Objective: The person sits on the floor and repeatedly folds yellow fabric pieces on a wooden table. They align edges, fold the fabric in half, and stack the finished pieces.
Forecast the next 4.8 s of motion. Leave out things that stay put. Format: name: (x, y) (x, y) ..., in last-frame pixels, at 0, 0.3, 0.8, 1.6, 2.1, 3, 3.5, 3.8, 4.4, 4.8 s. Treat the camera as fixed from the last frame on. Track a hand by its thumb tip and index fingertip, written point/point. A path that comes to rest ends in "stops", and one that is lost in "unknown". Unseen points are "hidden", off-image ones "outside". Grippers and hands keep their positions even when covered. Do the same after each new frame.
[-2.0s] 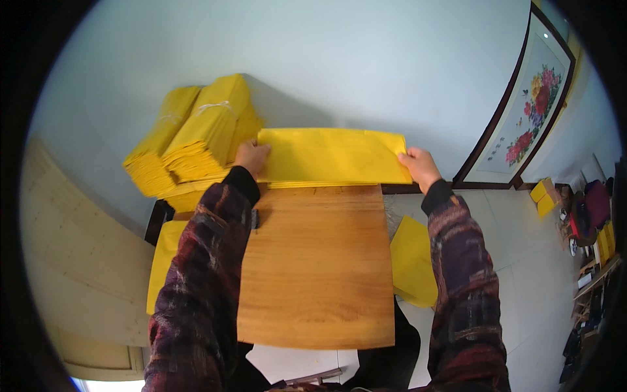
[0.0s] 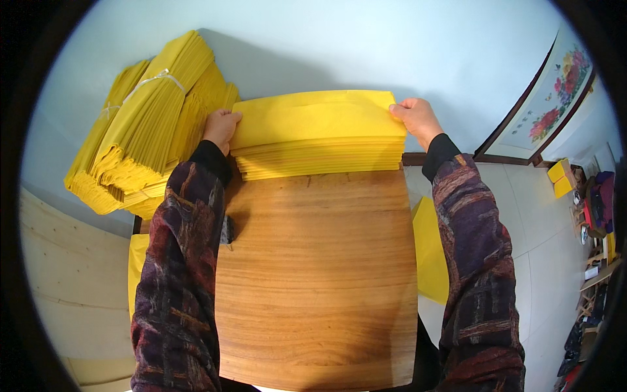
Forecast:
folded yellow fabric piece: (317, 116) (319, 117) (319, 119) (319, 124) (317, 126) (299, 129) stops
left hand: (241, 111)/(239, 113) (242, 112)/(238, 113) (245, 124)/(238, 116) (307, 129)/(293, 110) (297, 134)/(279, 116) (226, 371)/(227, 370) (241, 380)/(238, 383) (247, 381)/(243, 380) (240, 377)/(231, 373) (180, 351)/(164, 337)
right hand: (388, 106)/(391, 114) (389, 107)/(390, 115) (386, 115)/(389, 121) (339, 128)/(346, 106) (344, 130)/(349, 109) (268, 362)/(265, 360) (248, 261)/(245, 234) (250, 213)/(247, 203) (234, 219)/(229, 199) (208, 325)/(185, 320)

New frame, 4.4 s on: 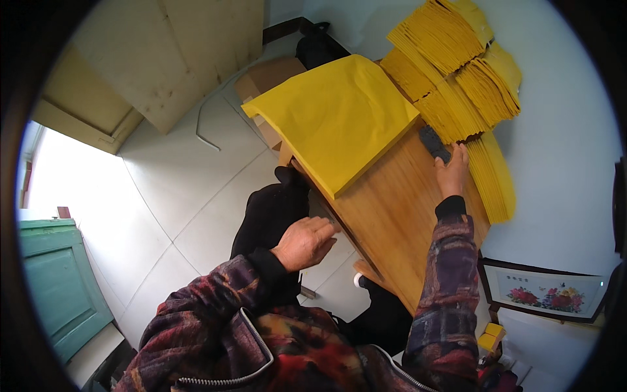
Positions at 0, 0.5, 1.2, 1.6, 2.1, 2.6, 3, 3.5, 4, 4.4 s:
left hand: (330, 241)/(336, 232) (299, 169)/(313, 145) (298, 170)/(317, 146) (300, 171)/(318, 152) (313, 169)/(317, 152) (319, 153)/(318, 145) stops
right hand: (441, 156)/(451, 147) (361, 182)/(352, 158) (361, 182)/(353, 165) (362, 176)/(360, 170) (363, 166)/(366, 162) (371, 161)/(371, 146) (362, 178)/(355, 170) (363, 170)/(364, 167) (367, 150)/(369, 143) (359, 180)/(349, 167)

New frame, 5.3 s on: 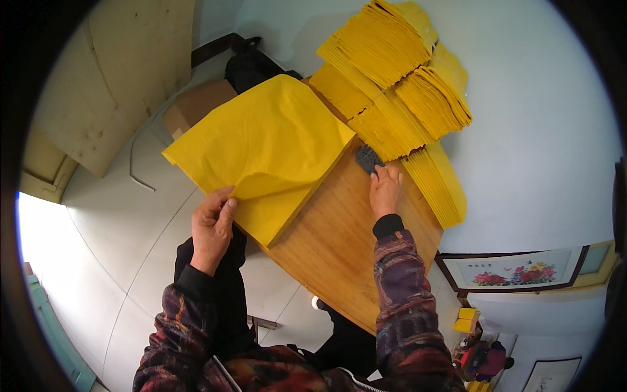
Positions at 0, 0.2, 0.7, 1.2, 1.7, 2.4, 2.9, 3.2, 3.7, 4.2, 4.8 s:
unfolded yellow fabric sheets: (265, 146) (261, 146) (249, 151) stops
right hand: (375, 172)/(379, 170) (374, 173)/(379, 170) (293, 227)/(279, 209) (295, 220)/(290, 215) (297, 214)/(294, 210) (291, 195)/(294, 191) (293, 230)/(277, 215) (293, 222)/(282, 215) (291, 216)/(289, 210) (289, 198)/(292, 196) (294, 224)/(279, 212)

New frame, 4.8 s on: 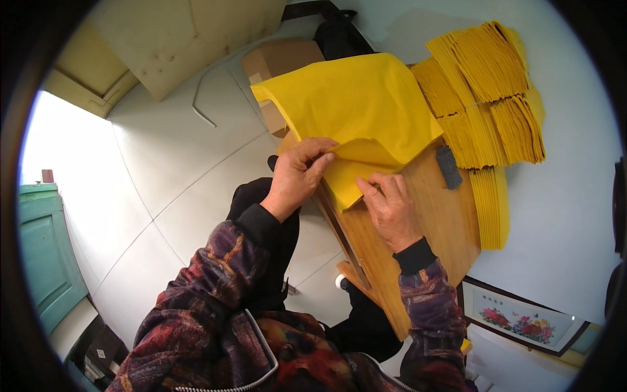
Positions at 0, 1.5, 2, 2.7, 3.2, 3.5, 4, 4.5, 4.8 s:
right hand: (368, 197)/(361, 180) (373, 187)/(374, 182) (371, 187)/(376, 183) (385, 145)/(391, 147) (371, 201)/(365, 172) (410, 188)/(419, 168) (442, 178)/(448, 170) (366, 197)/(360, 182) (371, 196)/(371, 189)

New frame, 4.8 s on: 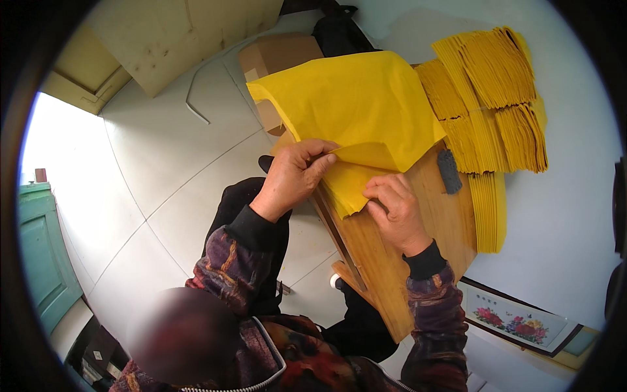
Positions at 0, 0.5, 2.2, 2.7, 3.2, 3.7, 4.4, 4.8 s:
right hand: (371, 201)/(371, 195) (376, 195)/(377, 190) (369, 202)/(362, 186) (376, 201)/(373, 194) (374, 194)/(373, 191) (386, 184)/(386, 185) (370, 207)/(362, 187) (372, 198)/(373, 193)

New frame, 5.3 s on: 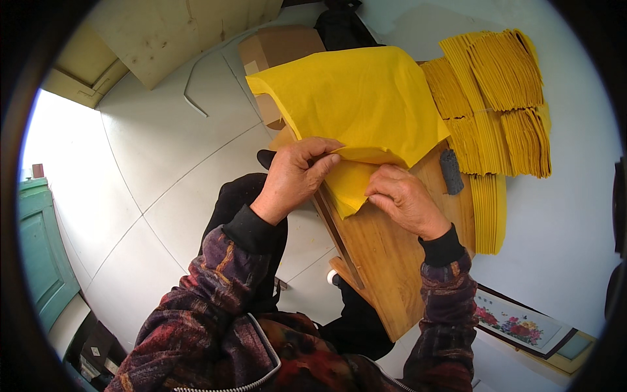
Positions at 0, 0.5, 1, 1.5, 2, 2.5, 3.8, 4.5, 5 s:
right hand: (373, 198)/(373, 193) (376, 195)/(372, 192) (374, 196)/(374, 192) (381, 188)/(382, 185) (372, 193)/(365, 182) (370, 187)/(375, 184) (448, 183)/(455, 177) (395, 200)/(401, 187) (373, 203)/(370, 191)

